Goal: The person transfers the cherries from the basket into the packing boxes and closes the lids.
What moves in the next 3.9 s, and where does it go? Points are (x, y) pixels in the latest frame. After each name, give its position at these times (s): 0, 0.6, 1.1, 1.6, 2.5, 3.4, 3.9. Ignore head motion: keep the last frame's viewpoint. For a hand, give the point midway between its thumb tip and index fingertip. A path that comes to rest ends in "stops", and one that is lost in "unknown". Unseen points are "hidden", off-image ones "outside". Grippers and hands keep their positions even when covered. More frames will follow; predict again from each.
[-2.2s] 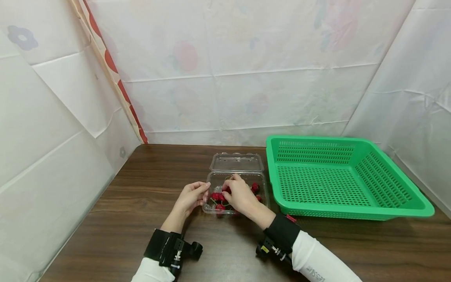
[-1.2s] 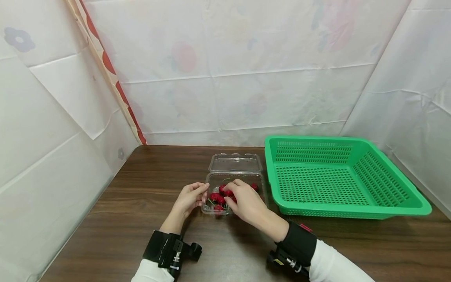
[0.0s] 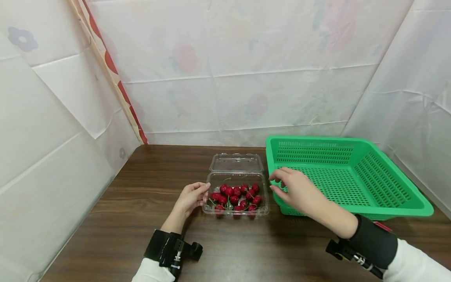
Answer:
right hand: (265, 186) (280, 185) (283, 198) (284, 202) (286, 204) (287, 205) (284, 198)

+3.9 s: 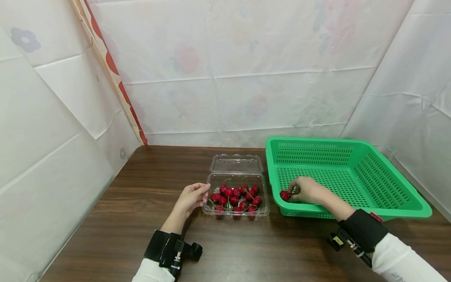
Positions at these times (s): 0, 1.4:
red cherry with stem: (285, 195) (276, 174)
right hand: (284, 199) (277, 179)

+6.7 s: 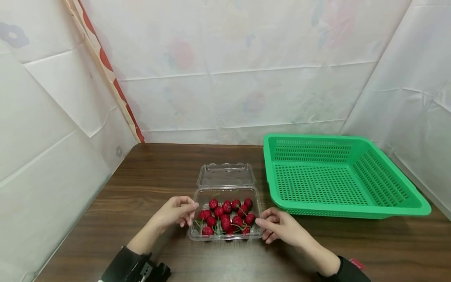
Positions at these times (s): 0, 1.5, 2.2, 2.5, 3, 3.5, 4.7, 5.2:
clear plastic clamshell box: (226, 204) (228, 207) (228, 207) (228, 206) (228, 203) (228, 201) (231, 213) (231, 217)
left hand: (191, 209) (193, 187) (196, 178) (197, 178) (194, 172) (191, 173) (185, 194) (186, 199)

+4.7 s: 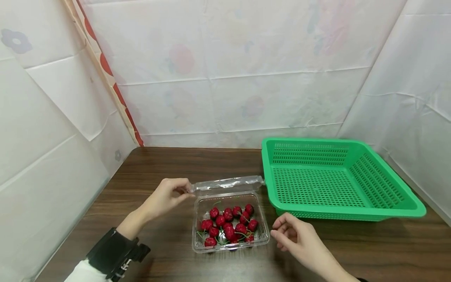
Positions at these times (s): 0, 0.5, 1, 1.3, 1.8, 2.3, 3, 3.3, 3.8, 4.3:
left hand: (184, 197) (185, 202) (185, 208) (184, 209) (203, 204) (222, 224) unknown
right hand: (266, 233) (264, 205) (256, 210) (256, 221) (256, 235) (258, 241) (261, 238) (263, 232) (262, 233) (260, 236)

